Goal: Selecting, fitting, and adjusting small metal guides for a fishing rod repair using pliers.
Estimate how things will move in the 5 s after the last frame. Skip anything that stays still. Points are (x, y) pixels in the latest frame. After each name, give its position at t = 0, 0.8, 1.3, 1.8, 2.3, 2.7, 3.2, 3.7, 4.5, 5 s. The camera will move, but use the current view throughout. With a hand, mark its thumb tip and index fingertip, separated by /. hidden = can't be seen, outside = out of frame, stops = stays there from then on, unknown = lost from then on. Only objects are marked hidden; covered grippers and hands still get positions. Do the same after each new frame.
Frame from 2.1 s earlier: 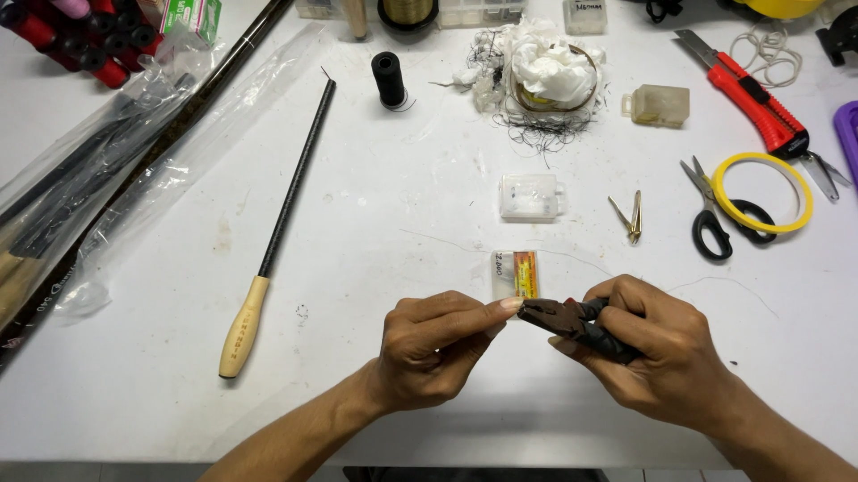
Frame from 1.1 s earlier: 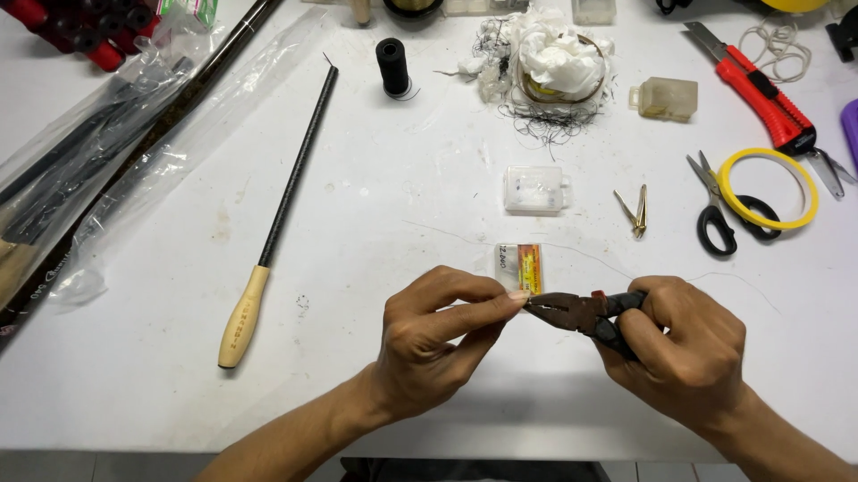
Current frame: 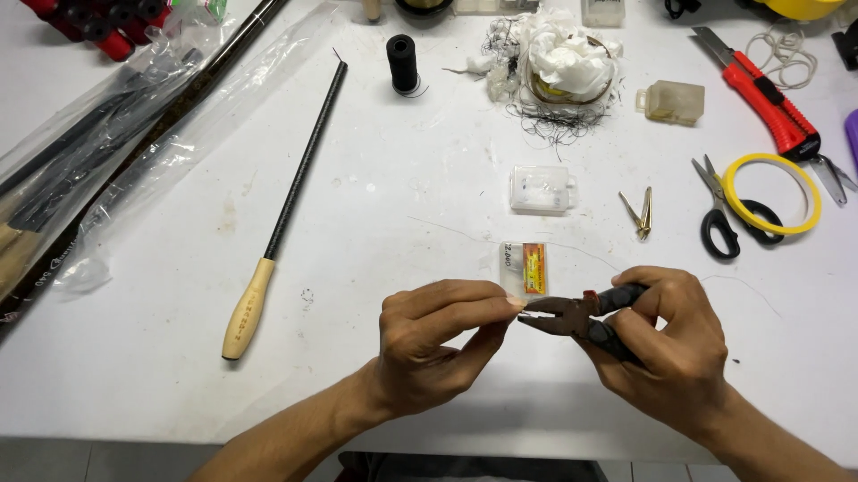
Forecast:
black-handled pliers: (585, 319) (585, 338) (585, 338) (599, 330) (651, 275) (801, 195) (834, 194) (609, 296) (585, 306) (560, 319)
small beige translucent plastic box: (673, 103) (673, 103) (673, 103) (673, 103) (673, 103) (673, 103) (703, 124) (507, 236) (484, 256) (494, 287)
thin metal wire rod: (520, 312) (473, 277) (472, 280) (514, 282) (448, 286) (408, 288) stops
left hand: (502, 308)/(515, 308) (502, 304)/(522, 307) (504, 306)/(523, 309) (495, 281)/(507, 280) (498, 275)/(489, 260) (657, 161)/(649, 142) (747, 114)/(727, 100) (531, 187)/(542, 202) (471, 199)/(516, 273) (502, 231)/(526, 258)
right hand: (575, 311)/(634, 348) (557, 356)/(595, 362) (560, 357)/(602, 334) (615, 334)/(590, 334) (676, 278)/(639, 286) (845, 185)/(757, 229) outside/(784, 225) (615, 304)/(605, 293) (589, 307)/(581, 304) (559, 326)/(554, 313)

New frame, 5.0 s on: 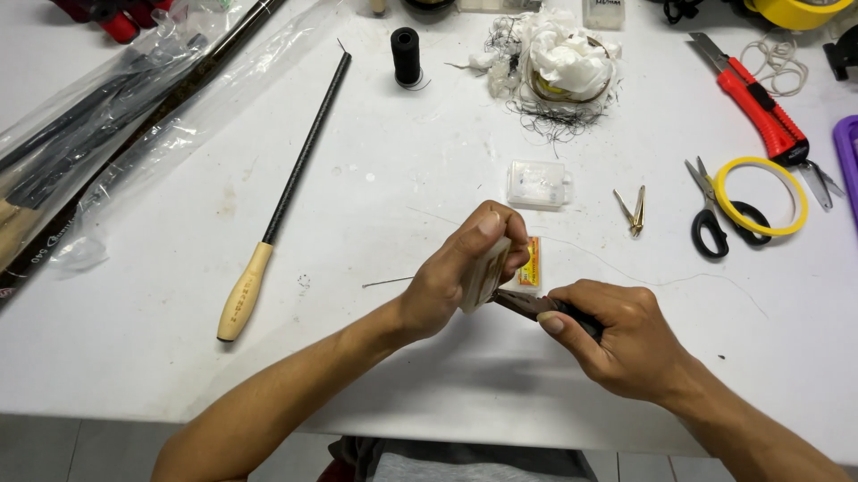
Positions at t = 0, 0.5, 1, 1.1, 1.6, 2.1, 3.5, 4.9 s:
black-handled pliers: (550, 311) (566, 315) (579, 304) (569, 296) (605, 274) (589, 299) (585, 293) (599, 279)
small beige translucent plastic box: (485, 272) (509, 285) (531, 248) (502, 230) (392, 171) (371, 186) stops
tiny metal guide: hidden hidden hidden hidden hidden (539, 263) (525, 277) (477, 194)
left hand: (495, 218)/(517, 246) (538, 227)/(529, 276) (557, 231)/(524, 240) (529, 206)/(499, 214) (424, 154)/(388, 153) (540, 284)/(532, 255) (515, 288)/(516, 279) (469, 205)/(470, 203)
right hand: (549, 316)/(544, 305) (566, 319)/(560, 320) (551, 305)/(552, 304) (560, 303)/(560, 301) (575, 288)/(633, 300) (564, 311)/(595, 318) (575, 282)/(623, 329) (578, 288)/(612, 300)

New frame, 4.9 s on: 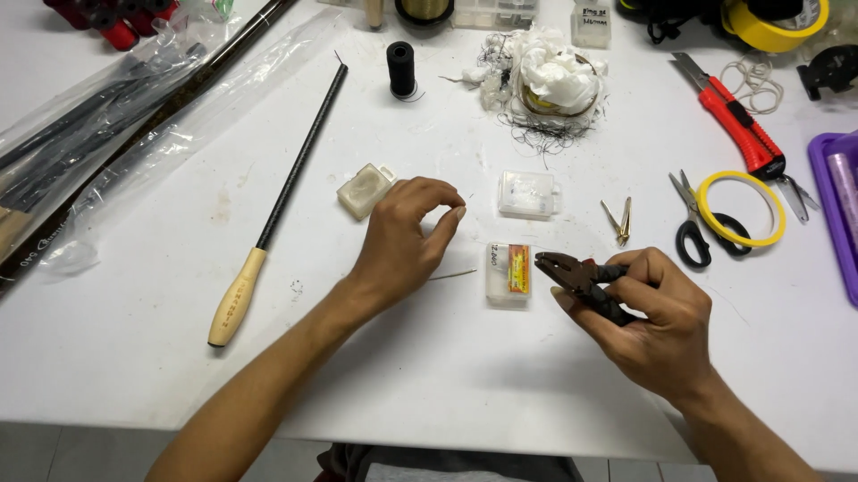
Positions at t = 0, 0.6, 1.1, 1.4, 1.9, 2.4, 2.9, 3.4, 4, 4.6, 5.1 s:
black-handled pliers: (586, 283) (639, 219) (671, 193) (656, 200) (652, 186) (652, 183) (656, 191) stops
thin metal wire rod: (449, 276) (449, 276) (473, 267) (473, 274) (476, 277) (468, 265) (442, 245) (447, 255) (472, 256) (485, 281) (488, 294)
tiny metal guide: (468, 199) (455, 167) hidden hidden hidden hidden hidden hidden hidden hidden hidden
left hand: (460, 211)/(461, 209) (446, 176)/(456, 173) (456, 294)/(443, 272) (448, 284)/(435, 281) (448, 284)/(437, 290) (443, 277)/(431, 280) (439, 259)/(434, 259) (481, 304)/(468, 241) (478, 317)/(481, 264) (477, 317)/(485, 297) (476, 320)/(478, 316)
right hand: (566, 292)/(599, 304) (614, 229)/(654, 255) (660, 218)/(675, 218) (649, 224)/(662, 216) (635, 215)/(661, 205) (634, 206)/(651, 194) (569, 247)/(571, 231) (512, 307)/(497, 256) (533, 266)/(513, 248) (526, 250)/(545, 214) (517, 255)/(528, 217)

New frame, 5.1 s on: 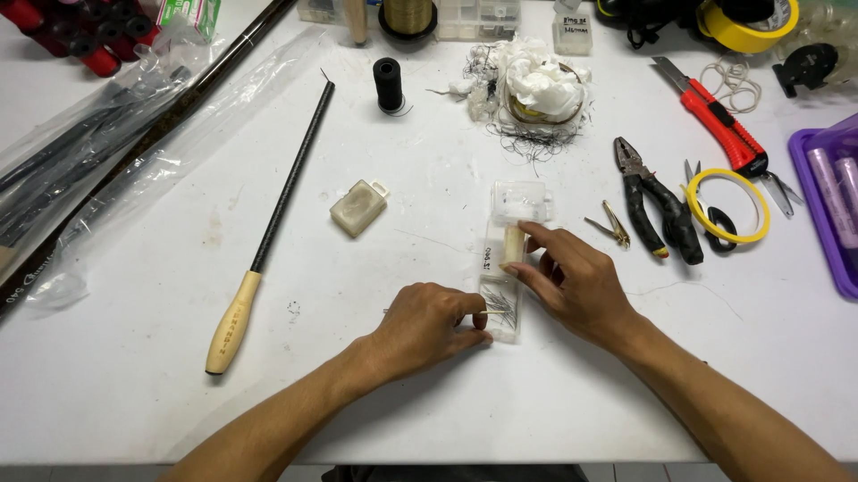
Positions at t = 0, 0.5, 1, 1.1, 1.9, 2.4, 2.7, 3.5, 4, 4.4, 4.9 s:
clear plastic box with red and yellow label: (503, 281) (490, 282) (485, 260) stops
thin metal wire rod: (491, 312) (491, 321) (485, 300) (481, 289) (431, 225) (435, 226) (442, 229) (448, 235) (464, 251) (467, 254) (506, 267)
tiny metal guide: hidden hidden hidden hidden hidden hidden (496, 264) (497, 271) (497, 275) (508, 260) (537, 254)
left hand: (477, 331)/(478, 327) (477, 337)/(480, 331) (482, 317)/(476, 302) (490, 321)/(477, 298) (421, 239)/(439, 231) (426, 239)/(441, 229) (432, 243)/(448, 233) (442, 246)/(455, 239) (460, 260)/(471, 256) (462, 263)/(474, 250) (497, 276)/(510, 262)
right hand: (514, 264)/(523, 226) (502, 281)/(487, 249) (515, 267)/(500, 237) (515, 274)/(502, 247) (493, 286)/(492, 282) (496, 277)/(498, 283) (504, 274)/(505, 278) (506, 280)/(498, 266) (507, 285)/(499, 263) (516, 268)/(508, 253) (553, 275)/(544, 258)

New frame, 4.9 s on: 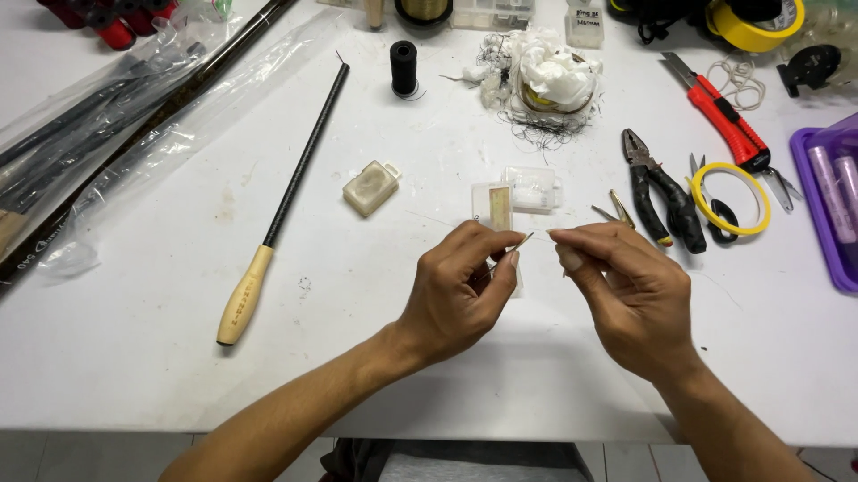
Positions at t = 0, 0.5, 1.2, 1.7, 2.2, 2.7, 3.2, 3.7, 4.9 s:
thin metal wire rod: (517, 245) (525, 260) (531, 259) (514, 255) (534, 273) hidden hidden hidden (493, 247)
tiny metal guide: (548, 233) (532, 258) (536, 259) (522, 246) hidden hidden hidden hidden (504, 241)
left hand: (509, 253)/(522, 240) (511, 271)/(529, 258) (513, 275)/(536, 256) (501, 268)/(513, 248) (520, 287)/(536, 269) (518, 298)/(543, 287) (510, 291)/(537, 279) (519, 300)/(537, 286) (483, 267)/(494, 249)
right hand: (563, 253)/(555, 237) (541, 268)/(550, 256) (543, 271)/(561, 266) (564, 259)/(565, 257) (560, 278)/(544, 258) (547, 301)/(537, 273) (545, 291)/(536, 284) (549, 294)/(540, 297) (640, 189)/(666, 189)

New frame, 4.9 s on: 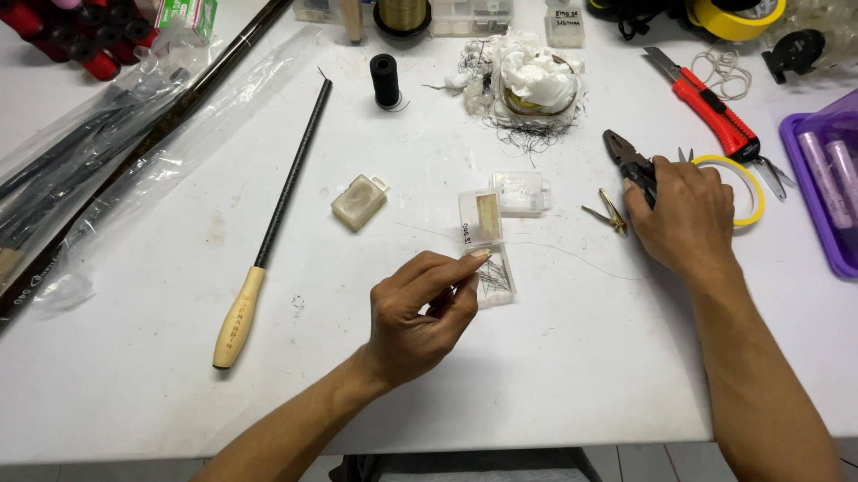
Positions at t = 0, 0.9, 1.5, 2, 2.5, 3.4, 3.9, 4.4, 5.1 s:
black-handled pliers: (637, 171) (542, 288) (539, 295) (541, 299) (548, 290) (536, 309) (537, 303) (534, 321) (535, 309)
thin metal wire rod: (480, 257) (420, 319) (478, 279) hidden hidden (432, 252) stops
tiny metal guide: (491, 250) (476, 266) (485, 275) (490, 282) (489, 276) (486, 286) (480, 284) (487, 294) (483, 293)
left hand: (471, 277)/(480, 259) (461, 286)/(465, 270) (465, 291)/(471, 278) (465, 293)/(476, 282) (459, 278)/(478, 274) (462, 283)/(474, 285) (460, 284)/(467, 284) stops
right hand: (630, 185)/(657, 183) (532, 309)/(581, 307) (528, 317)/(575, 315) (532, 314)/(579, 316) (560, 276)/(600, 311) (522, 328)/(557, 332) (523, 318)/(572, 330) (521, 342)/(558, 355) (521, 326)/(576, 337)

